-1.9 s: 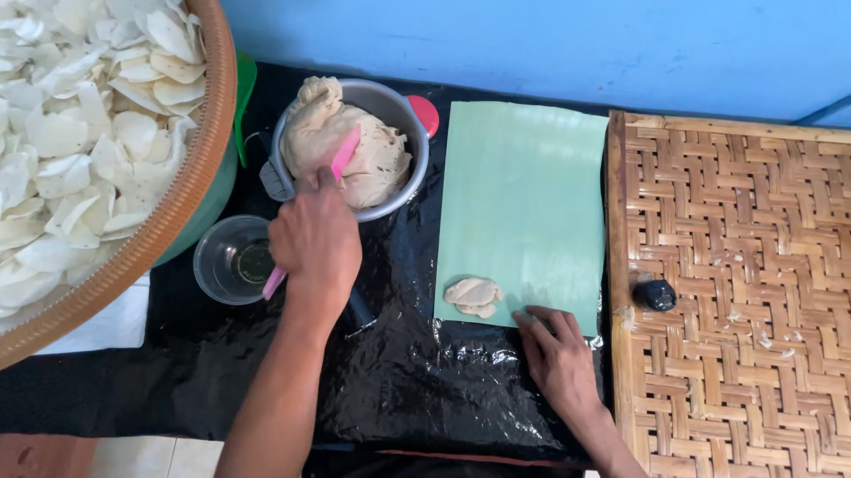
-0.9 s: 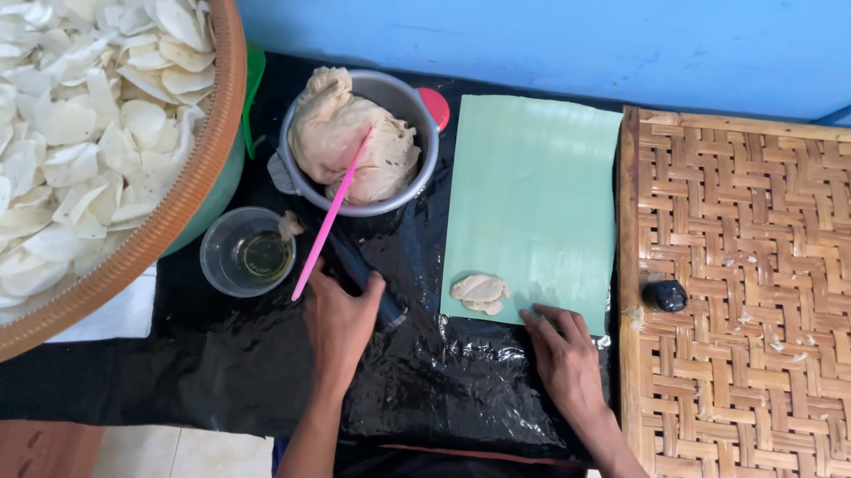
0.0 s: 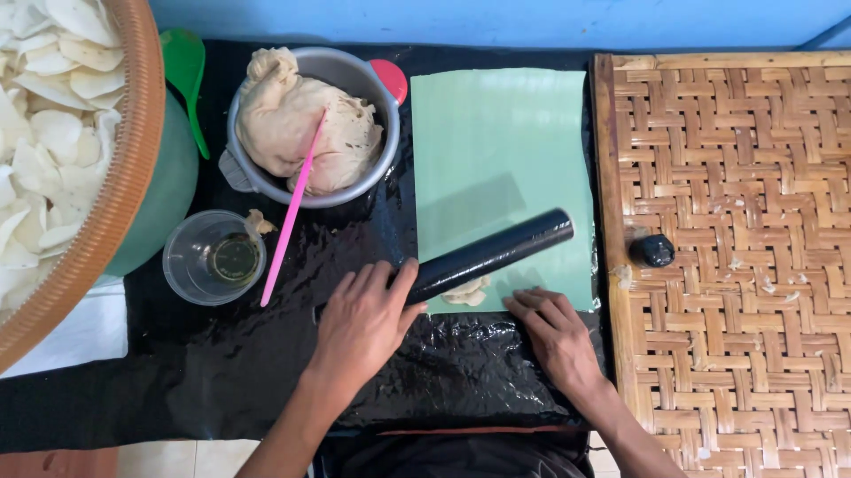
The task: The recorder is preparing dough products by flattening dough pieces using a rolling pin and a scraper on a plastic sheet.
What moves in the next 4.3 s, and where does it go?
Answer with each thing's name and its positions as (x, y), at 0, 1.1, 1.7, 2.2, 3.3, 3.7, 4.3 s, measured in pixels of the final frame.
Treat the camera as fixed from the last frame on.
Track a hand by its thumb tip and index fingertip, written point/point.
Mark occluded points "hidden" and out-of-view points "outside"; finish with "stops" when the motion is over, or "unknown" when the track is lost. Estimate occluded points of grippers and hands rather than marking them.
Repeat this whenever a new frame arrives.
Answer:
black rolling pin: (445, 271) (468, 259) (450, 302) (460, 293) (462, 286) (468, 259) (463, 247)
left hand: (419, 308)/(410, 267) (458, 230)/(429, 184) (443, 330)/(438, 287) (454, 304)/(432, 253) (443, 310)/(433, 265) (456, 233)/(432, 189) (442, 275)/(436, 232)
right hand: (526, 321)/(509, 296) (516, 213)/(530, 178) (500, 322)/(520, 277) (494, 295)/(510, 245) (496, 309)/(513, 253) (506, 222)/(521, 182) (515, 214)/(527, 193)

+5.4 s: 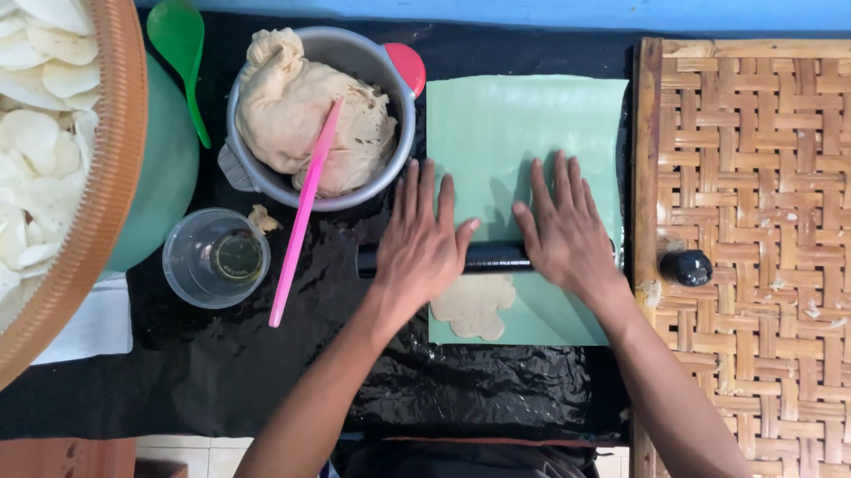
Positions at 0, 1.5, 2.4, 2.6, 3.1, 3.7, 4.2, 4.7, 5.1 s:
black rolling pin: (487, 258) (490, 302) (495, 311) (494, 308) (494, 255) (497, 281) (496, 226) (493, 216) (492, 272)
light green plastic sheet: (525, 207) (525, 207) (525, 207) (525, 207) (525, 207) (525, 207) (525, 207) (525, 207) (520, 240)
left hand: (473, 217)/(444, 174) (473, 289)/(449, 236) (458, 335)/(454, 298) (463, 327)/(450, 282) (471, 224)/(445, 176) (472, 288)/(449, 239) (481, 177)/(448, 135) (454, 242)/(447, 199) (457, 308)/(448, 261)
right hand: (519, 206)/(541, 160) (533, 256)/(548, 210) (516, 334)/(546, 278) (514, 320)/(542, 265) (525, 206)/(547, 159) (521, 280)/(542, 235) (525, 157)/(549, 115) (512, 360)/(530, 309) (541, 381)/(538, 352)

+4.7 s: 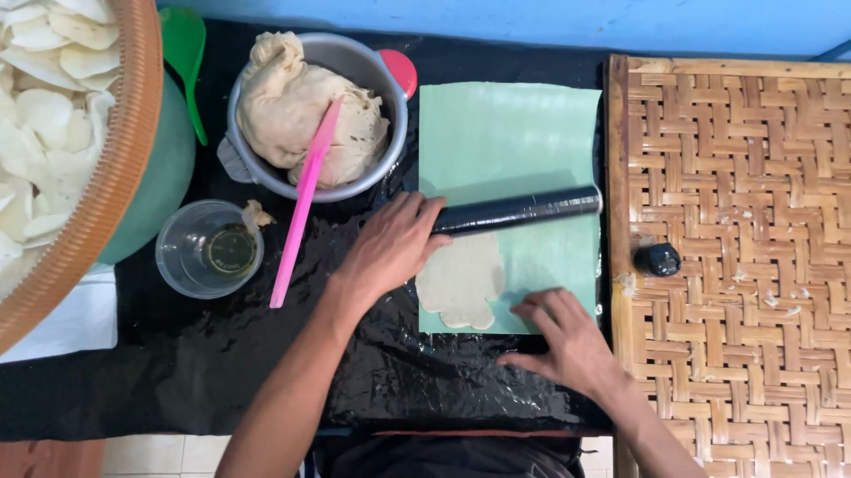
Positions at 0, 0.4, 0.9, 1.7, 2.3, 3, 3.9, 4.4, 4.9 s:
black rolling pin: (481, 215) (481, 268) (483, 282) (476, 215) (482, 257) (481, 218) (476, 210) (482, 248) (482, 271)
light green plastic sheet: (509, 204) (508, 232) stops
flat piece of dough: (460, 270) (464, 296) (464, 287) stops
left hand: (445, 240)/(437, 200) (448, 304)/(439, 259) (459, 301)/(446, 258) (466, 199)/(452, 169) (456, 284)/(447, 246) (466, 187)/(440, 145) (458, 233)/(433, 188) (455, 274)/(431, 233) (456, 275)/(432, 225)
right hand: (502, 354)/(518, 304) (530, 373)/(526, 346) (512, 286)/(523, 239) (511, 131)/(520, 101) (510, 268)/(522, 232) (507, 177)/(520, 131) (506, 166)/(536, 129) (522, 260)/(545, 213) (523, 266)/(545, 219)

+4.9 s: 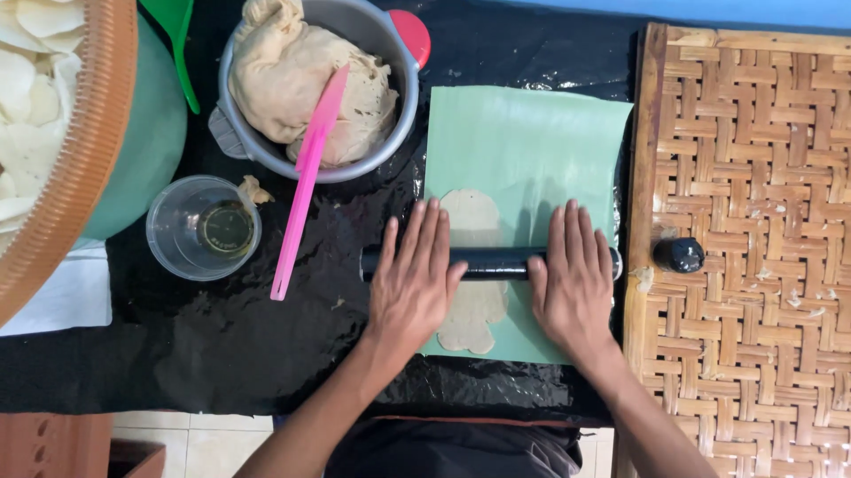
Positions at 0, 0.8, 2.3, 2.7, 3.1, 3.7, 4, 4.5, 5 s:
pink plastic spatula: (307, 179) (307, 179) (307, 179) (307, 179) (307, 179) (307, 179) (307, 179) (303, 189) (391, 299)
black rolling pin: (491, 263) (489, 217) (489, 242) (488, 275) (485, 295) (486, 332) stops
left hand: (464, 266)/(440, 212) (451, 239)/(444, 202) (450, 200)/(428, 150) (452, 275)/(428, 220) (442, 317)/(432, 261) (407, 339)/(408, 304) (401, 326)/(388, 301) (326, 217)/(282, 185) (360, 309)/(361, 298)
right hand: (535, 258)/(563, 209) (512, 296)/(527, 285) (524, 202)/(553, 155) (529, 279)/(558, 231) (539, 317)/(549, 275) (526, 353)/(537, 325) (519, 349)/(534, 321) (510, 355)/(535, 326) (509, 355)/(536, 329)

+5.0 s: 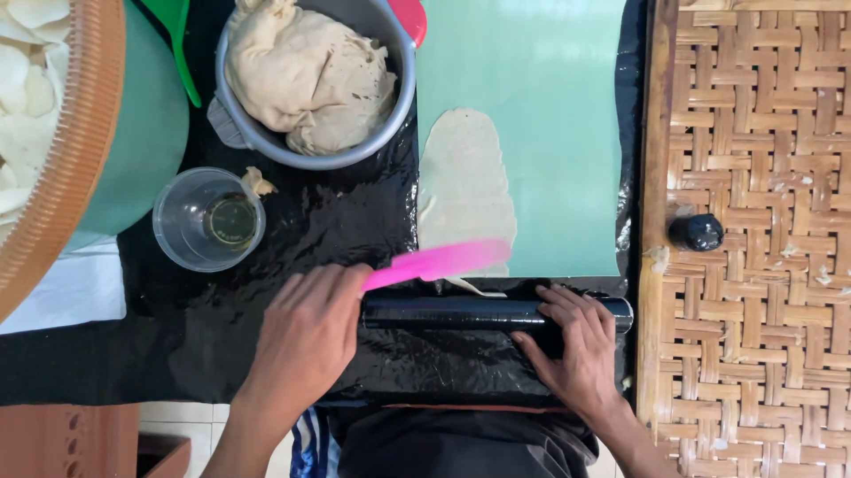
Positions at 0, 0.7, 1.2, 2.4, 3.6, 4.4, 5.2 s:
pink plastic spatula: (392, 275) (403, 273) (406, 271) (330, 325) (386, 320) (393, 307) (411, 246)
black rolling pin: (496, 313) (495, 311) (495, 307) (492, 342) stops
light green plastic sheet: (520, 133) (520, 133) (497, 127) (516, 137) stops
small dough scrap: (467, 285) (467, 285) (467, 285) (467, 285) (495, 326) (504, 306) (528, 226)
left hand: (363, 286)/(363, 274) (400, 282)/(378, 276) (412, 277)/(385, 278) (344, 320)/(301, 346) (401, 321)/(354, 334) (416, 308)/(361, 320) (419, 252)/(393, 255)
right hand: (517, 332)/(545, 305) (519, 321)/(547, 278) (507, 315)/(540, 264) (519, 357)/(526, 316) (524, 352)/(522, 311) (518, 355)/(534, 320) (518, 357)/(539, 329)

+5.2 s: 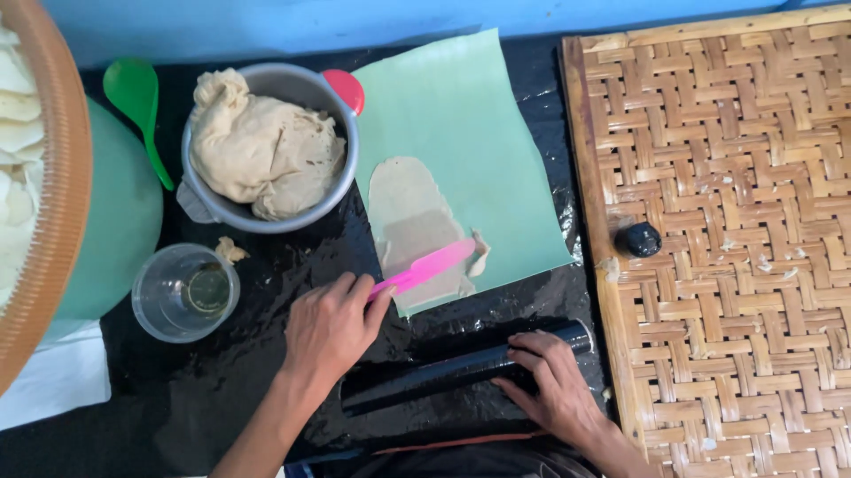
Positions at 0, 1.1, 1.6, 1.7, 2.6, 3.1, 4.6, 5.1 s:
pink plastic spatula: (382, 288) (389, 295) (363, 282) (308, 286) (219, 211) (251, 158) (317, 228) (408, 330)
small dough scrap: (479, 254) (472, 283) stops
small round lump of dough: hidden hidden hidden hidden hidden hidden (348, 144) (472, 262)
left hand: (388, 292)/(364, 299) (365, 315)/(407, 276) (347, 313)/(358, 267) (307, 302)/(300, 263) (219, 221)/(223, 220) (244, 166)/(240, 159) (315, 245)/(310, 261) (414, 332)/(399, 339)
right hand: (500, 382)/(512, 350) (494, 379)/(509, 347) (491, 370)/(507, 333) (495, 345)/(509, 314) (362, 187)/(388, 138) (364, 189)/(374, 130) (383, 164)/(394, 125) (513, 400)/(505, 331)

